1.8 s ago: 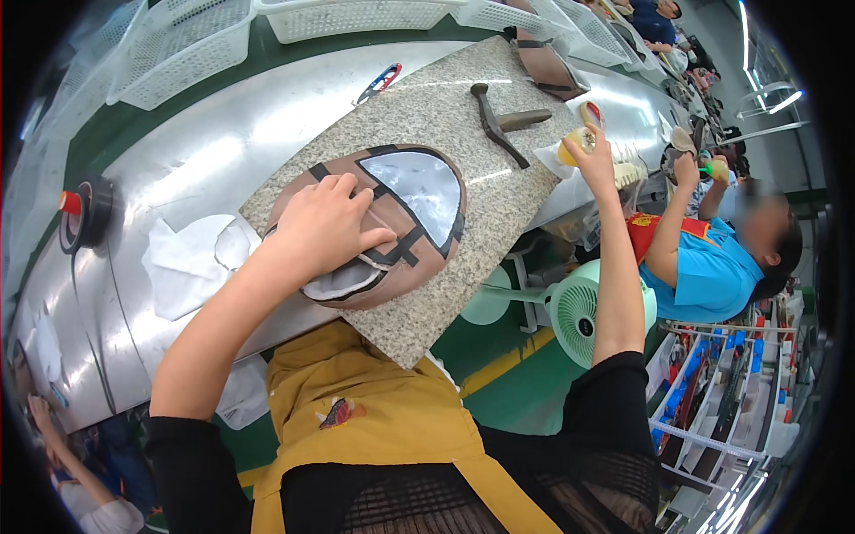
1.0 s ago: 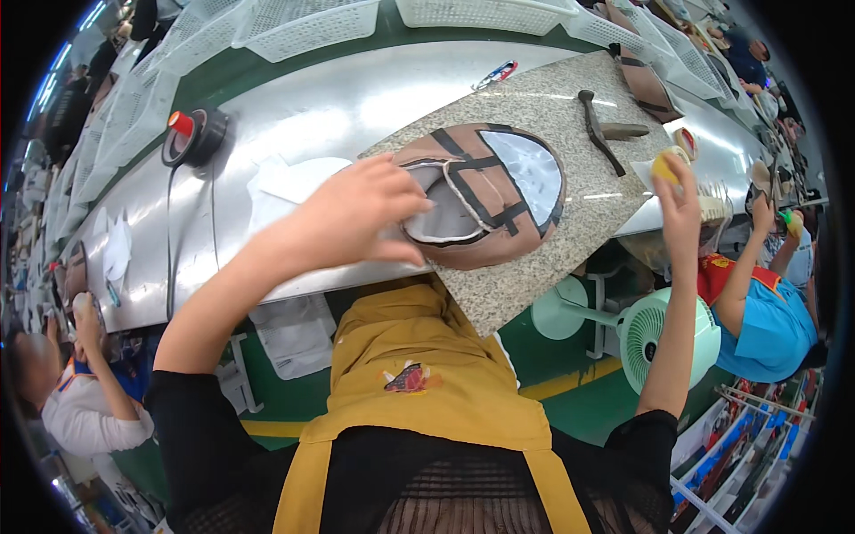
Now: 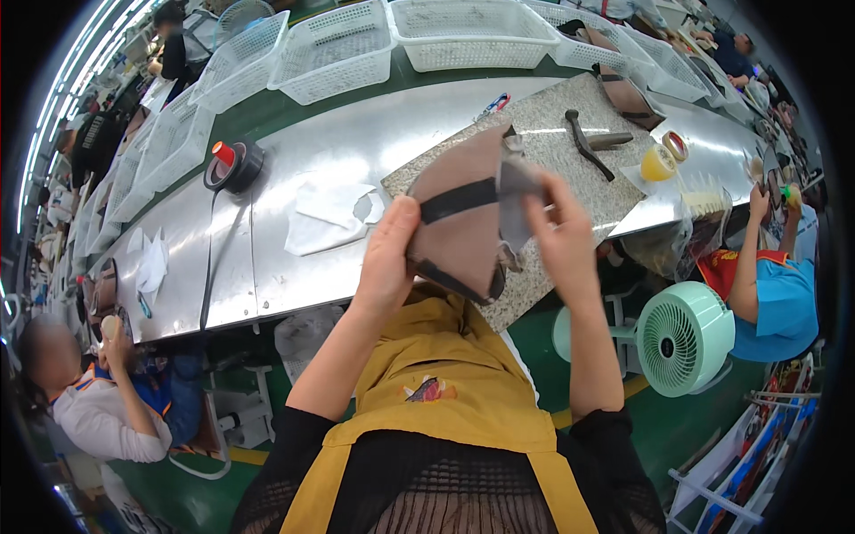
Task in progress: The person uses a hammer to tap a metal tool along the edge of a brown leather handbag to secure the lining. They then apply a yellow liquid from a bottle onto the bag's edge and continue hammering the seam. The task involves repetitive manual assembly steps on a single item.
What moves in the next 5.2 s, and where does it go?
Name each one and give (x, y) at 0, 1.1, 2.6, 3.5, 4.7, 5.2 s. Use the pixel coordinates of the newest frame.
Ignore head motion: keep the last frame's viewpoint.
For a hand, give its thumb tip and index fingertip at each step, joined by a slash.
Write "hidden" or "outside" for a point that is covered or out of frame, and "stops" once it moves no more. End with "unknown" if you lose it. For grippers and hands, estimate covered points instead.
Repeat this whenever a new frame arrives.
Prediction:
brown leather piece with black strips and gray lining: (468, 214) (497, 243) (520, 393) (500, 369) (502, 353) (506, 353)
left hand: (399, 194)/(429, 186) (407, 224)/(435, 213) (515, 381)/(527, 369) (496, 351)/(503, 343) (509, 325)/(511, 326) (507, 327)/(512, 322)
right hand: (530, 202)/(536, 167) (510, 284)/(509, 263) (551, 340)/(535, 337) (532, 355)/(534, 349) (534, 332)/(546, 323) (532, 325)/(536, 319)

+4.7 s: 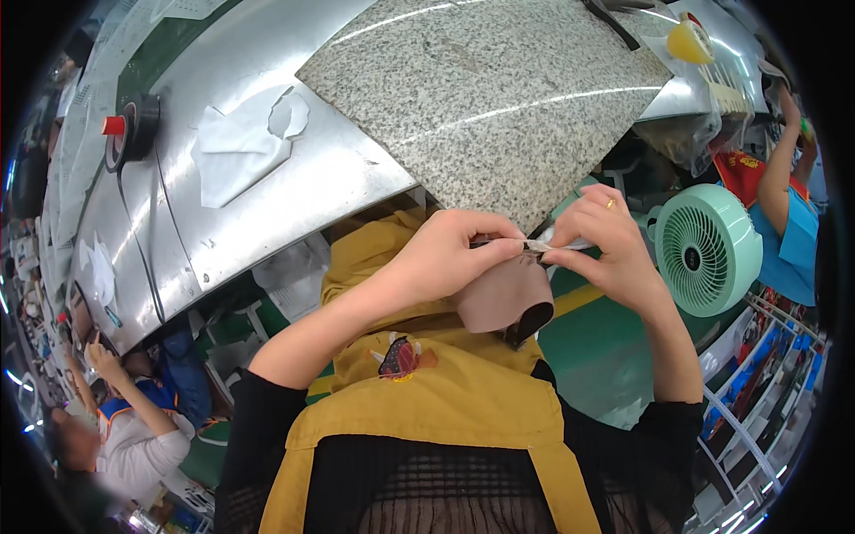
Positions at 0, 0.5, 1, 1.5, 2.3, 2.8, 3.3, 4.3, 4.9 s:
brown leather piece with black strips and gray lining: (508, 287) (513, 289) (509, 264) (509, 263) (517, 265) (513, 273) (512, 273) (505, 268) (504, 265)
metal hammer with wooden handle: (608, 13) (608, 13) (608, 13) (608, 13) (612, 34) (609, 244) (589, 263) (586, 263) (574, 266)
left hand: (515, 250)/(516, 247) (512, 253)/(517, 243) (504, 226)/(506, 217) (509, 228)/(508, 221) (504, 236)/(518, 229) (495, 240)/(516, 231) (492, 240)/(512, 230) (477, 237)/(489, 228) (471, 234)/(491, 222)
right hand: (549, 257)/(565, 244) (547, 251)/(552, 240) (542, 225)/(547, 220) (541, 227)/(544, 222) (615, 36)/(602, 17) (584, 259)/(584, 233) (569, 262)/(569, 239) (567, 266)/(566, 243) (555, 274)/(552, 244)

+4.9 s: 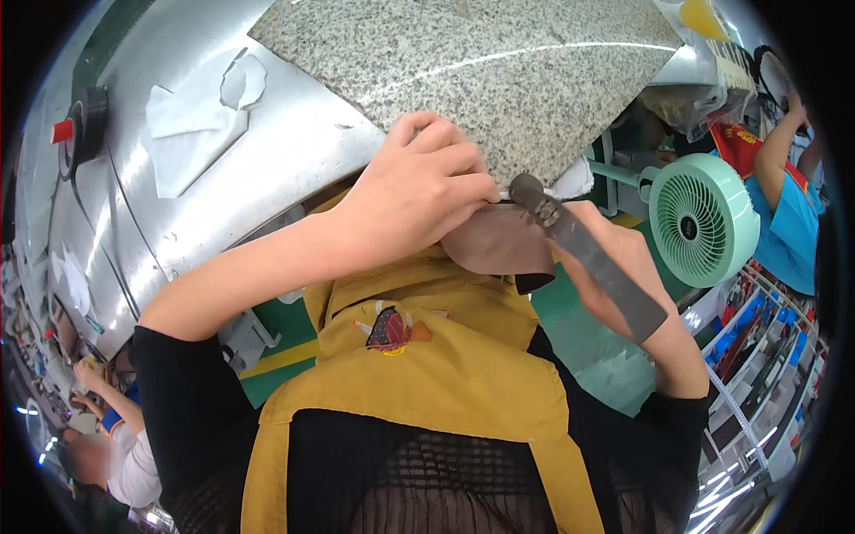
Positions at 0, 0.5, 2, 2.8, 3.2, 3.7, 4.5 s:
brown leather piece with black strips and gray lining: (501, 240) (501, 243) (491, 245) (531, 237) (527, 236) (509, 240) (497, 237)
metal hammer with wooden handle: (583, 248) (582, 236) (538, 255) (634, 225) (623, 238) (580, 256) (558, 257)
left hand: (463, 205)/(486, 192) (461, 203)/(483, 198) (442, 213)/(459, 204) (507, 204)/(510, 191) (476, 209)/(497, 196) (472, 208)/(496, 196) (458, 208)/(481, 196)
right hand: (558, 252)/(555, 219) (572, 269)/(557, 210) (542, 256)/(524, 211) (602, 244)/(595, 216) (586, 249)/(579, 217) (564, 246)/(557, 215) (558, 258)/(541, 214)

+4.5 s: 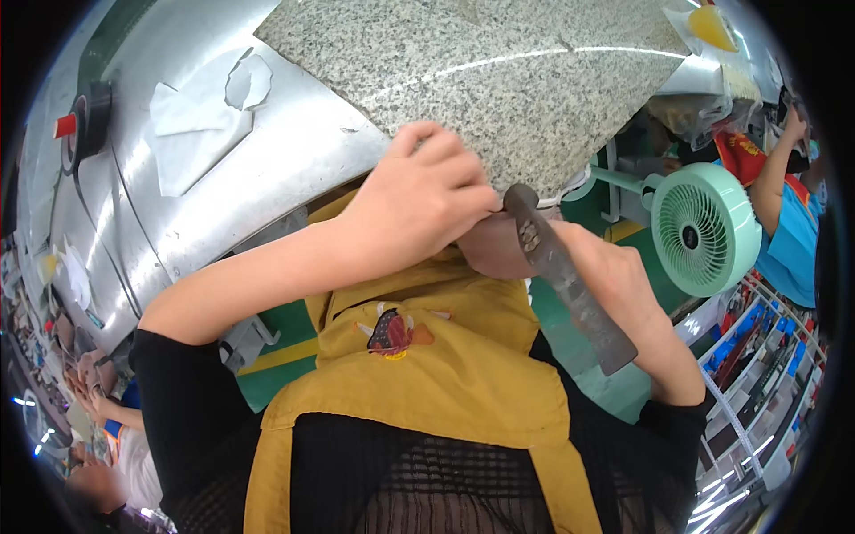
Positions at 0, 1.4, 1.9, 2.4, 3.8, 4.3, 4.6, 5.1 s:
brown leather piece with black strips and gray lining: (500, 244) (499, 247) (520, 246) (527, 250) (505, 251) (500, 253) (497, 254) (529, 252)
metal hammer with wooden handle: (561, 270) (563, 260) (602, 252) (603, 256) (557, 271) (563, 267) (553, 275) (640, 238)
left hand: (462, 214)/(485, 203) (455, 216)/(468, 207) (502, 210)/(508, 202) (486, 228)/(491, 219) (457, 226)/(474, 217) (454, 224)/(469, 217) (463, 222)/(475, 215) (521, 214)/(516, 205)
right hand: (560, 266)/(545, 222) (549, 259)/(538, 223) (587, 257)/(581, 227) (581, 262)/(572, 231) (557, 270)/(544, 228) (550, 266)/(539, 228) (546, 271)/(536, 235) (613, 251)/(606, 230)

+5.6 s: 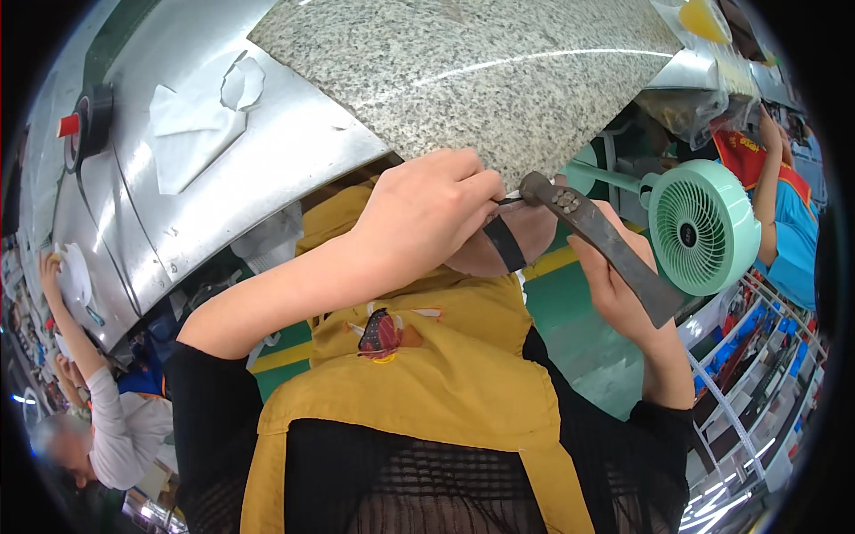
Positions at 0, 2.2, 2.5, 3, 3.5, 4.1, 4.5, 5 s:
brown leather piece with black strips and gray lining: (505, 238) (485, 245) (488, 244) (496, 242) (497, 249) (497, 244) (489, 246) (489, 244)
metal hammer with wooden handle: (597, 238) (560, 252) (568, 256) (606, 237) (577, 252) (593, 254) (570, 264) (583, 264)
left hand: (479, 204)/(491, 192) (450, 210)/(461, 202) (447, 215)/(458, 212) (482, 205)/(487, 199) (468, 213)/(488, 204) (456, 219)/(473, 208) (449, 218)/(466, 209) (452, 216)/(462, 212)
right hand: (572, 244)/(566, 213) (548, 266)/(523, 210) (541, 257)/(527, 215) (575, 245)/(569, 212) (558, 251)/(550, 216) (556, 267)/(548, 220) (555, 273)/(539, 224) (546, 268)/(531, 223)

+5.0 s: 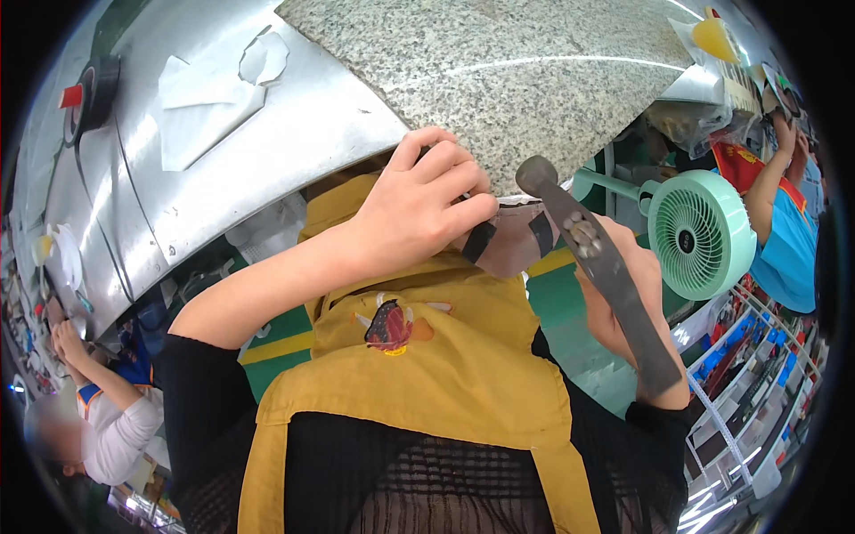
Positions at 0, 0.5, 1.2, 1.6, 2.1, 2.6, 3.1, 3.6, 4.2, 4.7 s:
brown leather piece with black strips and gray lining: (508, 238) (513, 236) (522, 238) (516, 236) (516, 237) (508, 238) (513, 233) (487, 283) (410, 293) (405, 288)
metal hammer with wooden handle: (601, 260) (612, 246) (627, 248) (605, 250) (578, 259) (573, 252) (625, 262) (666, 286) (581, 134) (577, 115)
left hand: (471, 208)/(483, 204) (505, 200)/(512, 193) (481, 212)/(503, 206) (473, 211)/(490, 204) (467, 216)/(486, 207) (474, 209)/(485, 198) (477, 198)/(479, 189) (473, 264)/(475, 251) (399, 251)/(398, 235) (402, 252)/(404, 238)
right hand: (564, 263)/(555, 218) (584, 250)/(581, 217) (577, 260)/(571, 214) (569, 257)/(565, 213) (560, 261)/(555, 219) (541, 265)/(543, 224) (597, 251)/(593, 218) (640, 263)/(623, 265) (575, 131)/(588, 104) (520, 188)/(534, 184)

